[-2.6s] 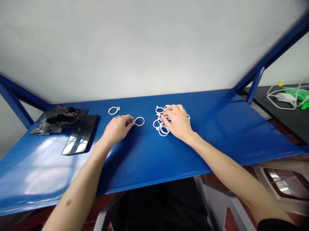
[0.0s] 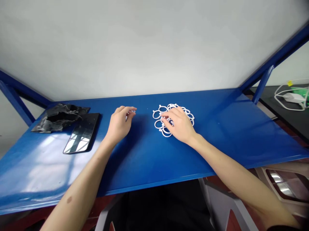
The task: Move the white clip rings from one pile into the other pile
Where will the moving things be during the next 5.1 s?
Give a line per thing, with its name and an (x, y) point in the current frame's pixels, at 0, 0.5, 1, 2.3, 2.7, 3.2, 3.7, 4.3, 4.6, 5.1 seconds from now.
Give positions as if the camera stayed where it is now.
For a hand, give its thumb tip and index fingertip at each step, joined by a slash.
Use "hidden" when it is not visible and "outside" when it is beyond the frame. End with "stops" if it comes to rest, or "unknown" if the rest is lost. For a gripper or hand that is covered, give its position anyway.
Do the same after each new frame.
white plastic clip ring: (129, 115) (154, 130) (154, 127) hidden hidden hidden hidden hidden hidden hidden
left hand: (134, 113)/(136, 111) (154, 128)/(156, 125) (153, 122)/(148, 124) (142, 119)/(141, 115) (144, 121)/(141, 116) stops
right hand: (162, 118)/(160, 118) (158, 126)/(156, 123) (159, 128)/(153, 124) (173, 111)/(173, 112) (171, 115)/(170, 115) (175, 112)/(174, 111) (180, 104)/(180, 101) (177, 108)/(174, 107) (179, 104)/(177, 101) (163, 126)/(166, 119)

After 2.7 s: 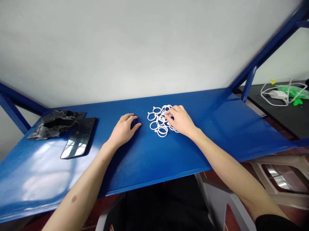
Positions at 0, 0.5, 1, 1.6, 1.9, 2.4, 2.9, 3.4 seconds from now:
right hand: (166, 116)/(165, 116) (170, 113)/(169, 112) (174, 105)/(174, 102) (171, 109)/(169, 108) (173, 105)/(171, 102) (159, 126)/(161, 120) (158, 123)/(161, 122) (155, 128)/(157, 129)

